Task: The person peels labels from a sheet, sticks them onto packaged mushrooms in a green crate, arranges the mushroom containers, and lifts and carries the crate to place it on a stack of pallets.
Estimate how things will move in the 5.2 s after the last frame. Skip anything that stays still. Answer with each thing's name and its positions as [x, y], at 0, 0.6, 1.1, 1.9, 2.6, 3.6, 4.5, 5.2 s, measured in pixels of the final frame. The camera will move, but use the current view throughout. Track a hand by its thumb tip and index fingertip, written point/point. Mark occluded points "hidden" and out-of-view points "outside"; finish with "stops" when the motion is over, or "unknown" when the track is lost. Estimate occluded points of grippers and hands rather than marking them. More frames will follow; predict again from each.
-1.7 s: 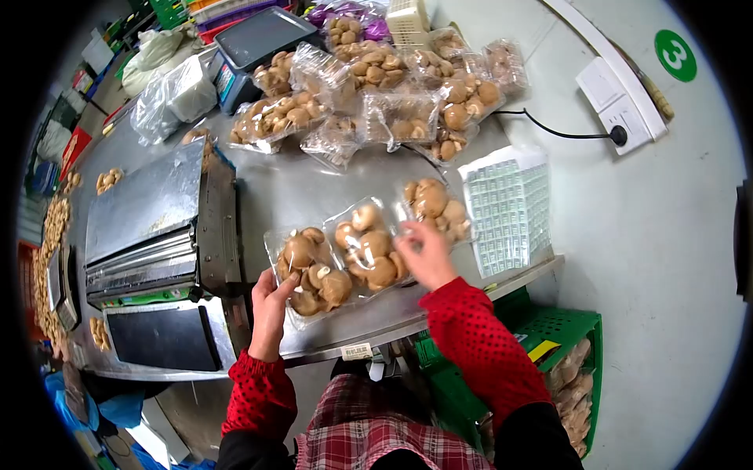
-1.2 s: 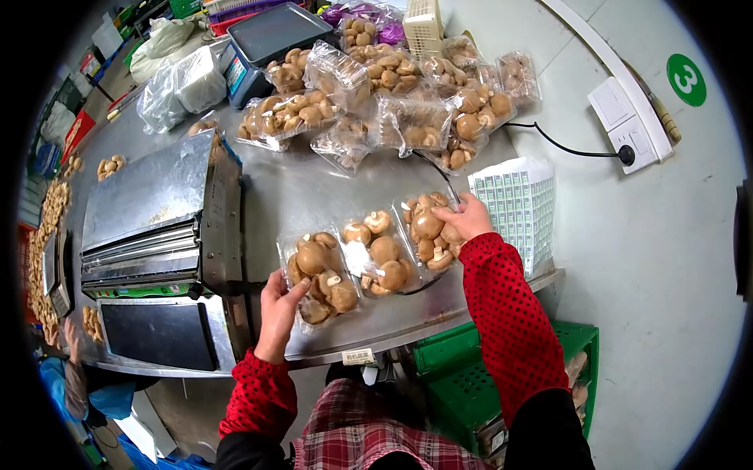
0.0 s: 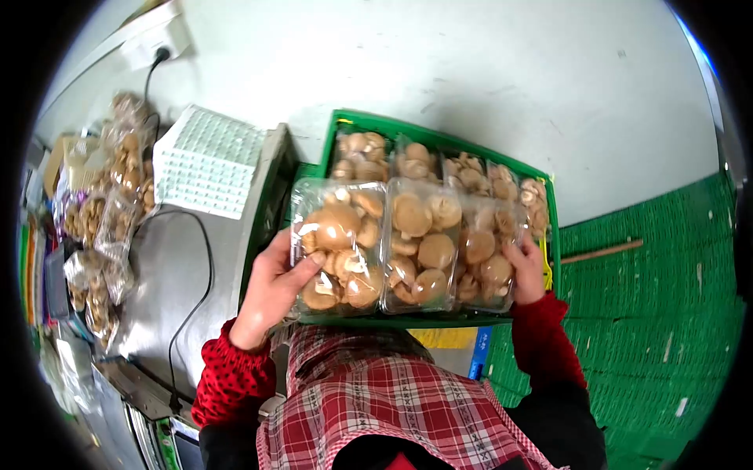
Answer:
clear box of mushrooms: [338, 249] [356, 262] [344, 254] hidden hidden [343, 257] stops
clear box of mushrooms: [421, 247] [423, 266] [412, 270] hidden hidden [410, 260] stops
clear box of mushrooms: [488, 254] [470, 276] [464, 274] hidden hidden [464, 278] stops
clear box of mushrooms: [122, 167] [122, 167] [122, 167] [122, 167] [128, 255] [510, 275] [505, 264] [505, 264]
clear box of mushrooms: hidden hidden hidden [66, 269] [88, 288] [518, 248] [531, 265] [534, 269]
left hand: [322, 257]/[317, 228] [350, 259]/[352, 223] [385, 277]/[364, 239] [75, 244]/[67, 271] [106, 326]/[96, 302] [477, 285]/[474, 235] [507, 311]/[515, 280] [238, 362]/[244, 358]
right hand: [505, 242]/[501, 226] [486, 266]/[494, 249] [436, 276]/[444, 233] [137, 265]/[115, 242] [114, 222]/[119, 229] [525, 265]/[531, 267] [539, 276]/[552, 258] [316, 347]/[286, 320]

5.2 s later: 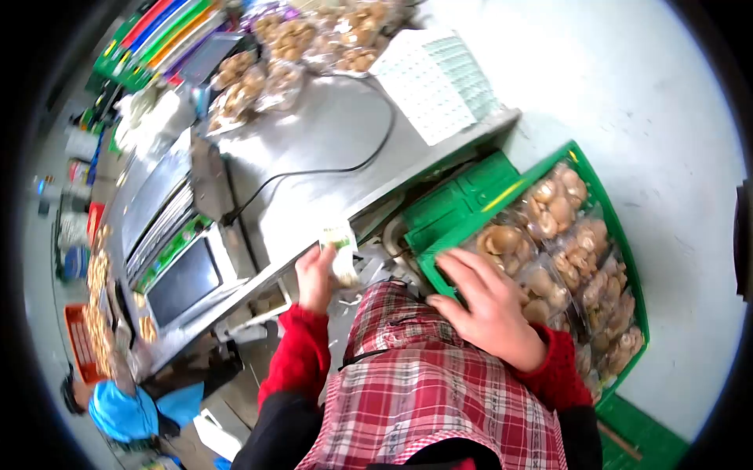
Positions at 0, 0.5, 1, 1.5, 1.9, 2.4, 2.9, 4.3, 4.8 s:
strip of product labels: [340, 253] [449, 313] [447, 299] [508, 341] [482, 319] [534, 293] [497, 318] [491, 275] [538, 284]
green and white product label: hidden hidden hidden [555, 319] [542, 306] stops
left hand: [330, 243]/[337, 244] [431, 318]/[421, 315] [434, 315]/[441, 302] [459, 352]/[462, 346] [470, 314]/[463, 303] [513, 285]/[512, 266] [497, 314]/[510, 304] [541, 231]/[548, 214] [541, 275]/[542, 266]
right hand: [437, 298]/[444, 257] [488, 295]/[491, 286] [511, 264]/[527, 241] [581, 315]/[584, 311] [543, 305]/[572, 285] [547, 300]/[562, 302] [522, 325]/[533, 315] [577, 228]/[596, 221] [587, 264]/[591, 241]

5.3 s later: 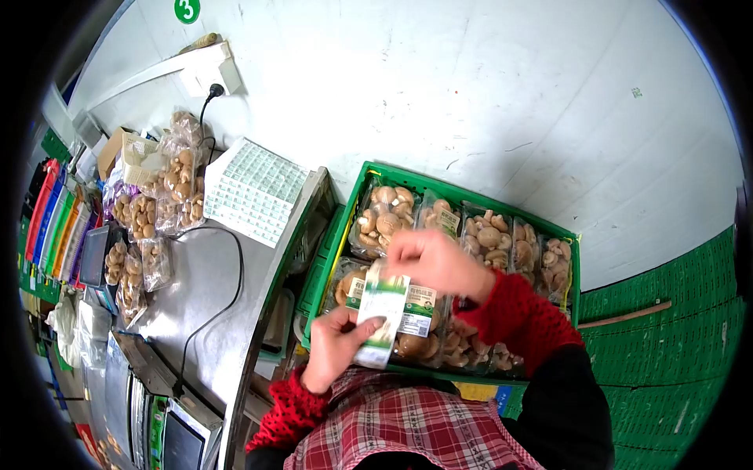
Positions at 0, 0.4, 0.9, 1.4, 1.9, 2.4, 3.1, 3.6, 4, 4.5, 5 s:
strip of product labels: [379, 320] [351, 324] [369, 317] [458, 342] [469, 331] [517, 345] [510, 326] [548, 341] [534, 334] [539, 352] [530, 372]
green and white product label: [386, 288] [392, 215] stops
green and white product label: hidden hidden hidden [460, 325] [486, 231] [489, 239] stops
green and white product label: hidden hidden hidden hidden hidden [499, 330] [531, 251] stops
green and white product label: hidden hidden hidden hidden hidden hidden hidden [560, 323] [563, 264] stops
green and white product label: hidden hidden hidden hidden hidden hidden hidden hidden hidden [538, 345] [558, 345]
left hand: [377, 321]/[368, 323] [346, 334]/[346, 330] [359, 331]/[358, 314] [459, 339]/[453, 333] [467, 352]/[467, 335] [519, 344]/[521, 331] [505, 345]/[509, 327] [537, 346]/[538, 335] [528, 346]/[535, 333] [532, 357]/[542, 344] [525, 390]/[526, 383]
right hand: [387, 274]/[397, 269] [386, 205]/[399, 176] [377, 298]/[378, 278] [476, 323]/[480, 312] [484, 244]/[495, 216] [527, 336]/[529, 325] [536, 263]/[543, 243] [575, 317]/[577, 311] [565, 263]/[576, 246] [553, 351]/[553, 336] [563, 344]/[571, 327]

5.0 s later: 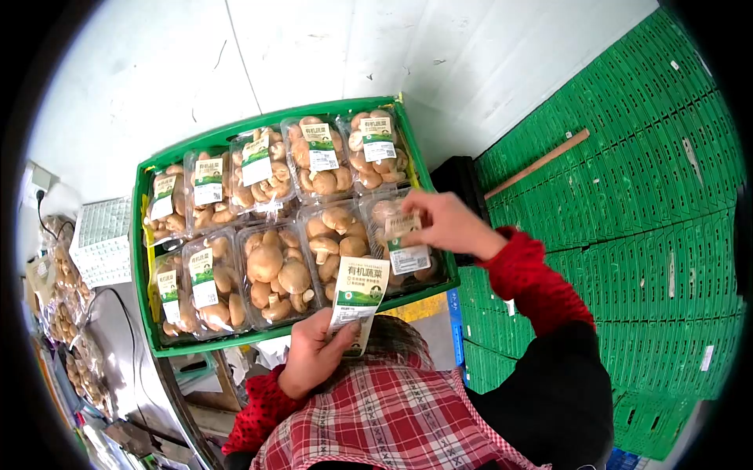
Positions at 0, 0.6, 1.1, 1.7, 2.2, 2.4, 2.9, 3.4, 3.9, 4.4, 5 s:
strip of product labels: [356, 300] [344, 342] [313, 305] [329, 317] [366, 322] [335, 318] [309, 351] [302, 347] [229, 363] [175, 380] [160, 390]
green and white product label: hidden hidden [304, 306] [302, 297] [340, 252] [336, 252] [311, 268] hidden hidden hidden hidden
green and white product label: hidden hidden hidden hidden hidden hidden [269, 358] [261, 283] [210, 313] hidden hidden
left hand: [357, 326]/[358, 315] [352, 350]/[347, 341] [298, 331]/[272, 315] [343, 333]/[339, 315] [340, 369]/[340, 347] [323, 361]/[321, 335] [301, 359]/[295, 354] [288, 384]/[290, 389] [238, 396]/[230, 385] [186, 407]/[171, 396] [150, 392]/[151, 393]
right hand: [405, 240]/[410, 211] [358, 333]/[357, 326] [330, 294]/[331, 276] [327, 261]/[329, 241] [343, 246]/[345, 220] [345, 275]/[337, 247] [301, 351]/[294, 342] [270, 261]/[271, 250] [217, 371]/[199, 351] [160, 386]/[149, 374] [135, 395]/[132, 392]

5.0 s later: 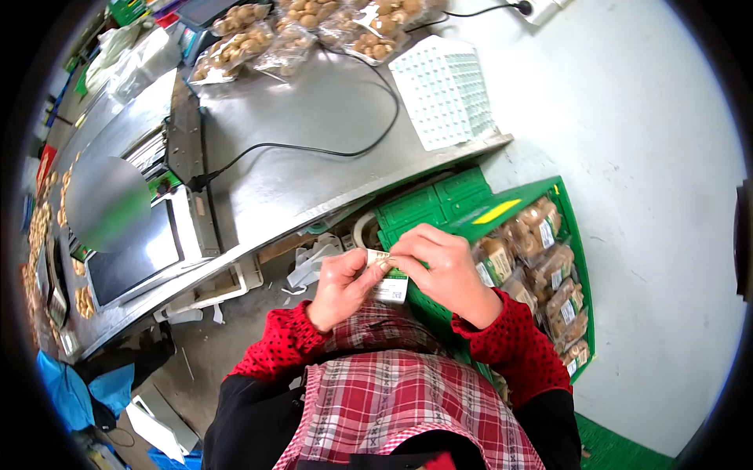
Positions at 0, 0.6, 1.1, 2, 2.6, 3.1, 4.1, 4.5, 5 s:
strip of product labels: [386, 276] [338, 225] stops
large sheet of small green stickers: [442, 92] [442, 92] [450, 93] [455, 119] [532, 259] [559, 283] [546, 289] [541, 314] [552, 312]
left hand: [384, 266]/[380, 265] [341, 223]/[333, 220] [417, 62]/[406, 70] [552, 60]/[560, 44] [637, 228]/[642, 209] [640, 265]/[642, 250] [640, 254]/[630, 257] [626, 284]/[617, 288] [625, 229]/[615, 236]
right hand: [394, 260]/[398, 254] [432, 211]/[447, 196] [437, 207]/[455, 206] [552, 178]/[605, 123] [596, 298]/[606, 292] [633, 294]/[653, 285] [618, 284]/[626, 285] [602, 325]/[609, 324] [583, 367]/[584, 373]

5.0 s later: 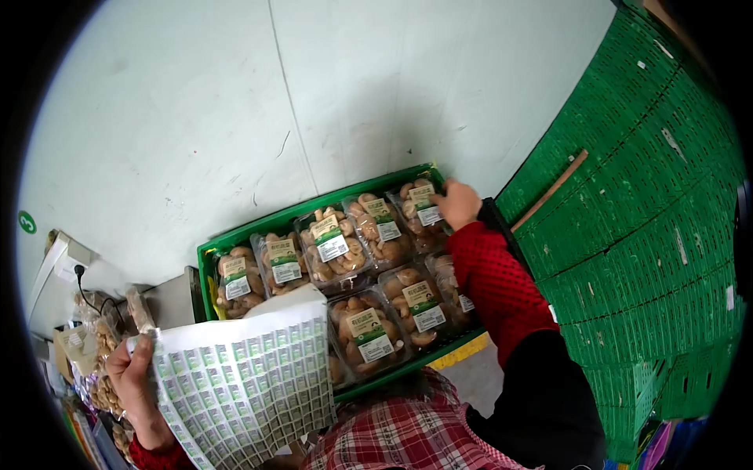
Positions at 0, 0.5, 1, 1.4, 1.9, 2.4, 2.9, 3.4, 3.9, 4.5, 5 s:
large sheet of small green stickers: [245, 382] [221, 405] [208, 413] [174, 425] [181, 431] [174, 413] [136, 399] [130, 407] [156, 406] [169, 416] [175, 419]
left hand: [142, 337]/[149, 354] [125, 377]/[136, 382] [136, 394]/[142, 402] [153, 407]/[144, 409] [147, 409]/[142, 419] [140, 414]/[132, 410] [85, 420]/[86, 410] [80, 413]/[78, 395] [93, 385]/[97, 378] [105, 395]/[104, 389] [119, 380]/[118, 376]
right hand: [432, 197]/[444, 191] [368, 211]/[378, 196] [289, 239]/[288, 213] [152, 382]/[136, 360] [147, 413]/[129, 403] [163, 319]/[164, 324] [242, 348]/[252, 345] [182, 342]/[191, 337] [198, 362]/[186, 342] [234, 389]/[241, 381] [236, 386]/[223, 374]

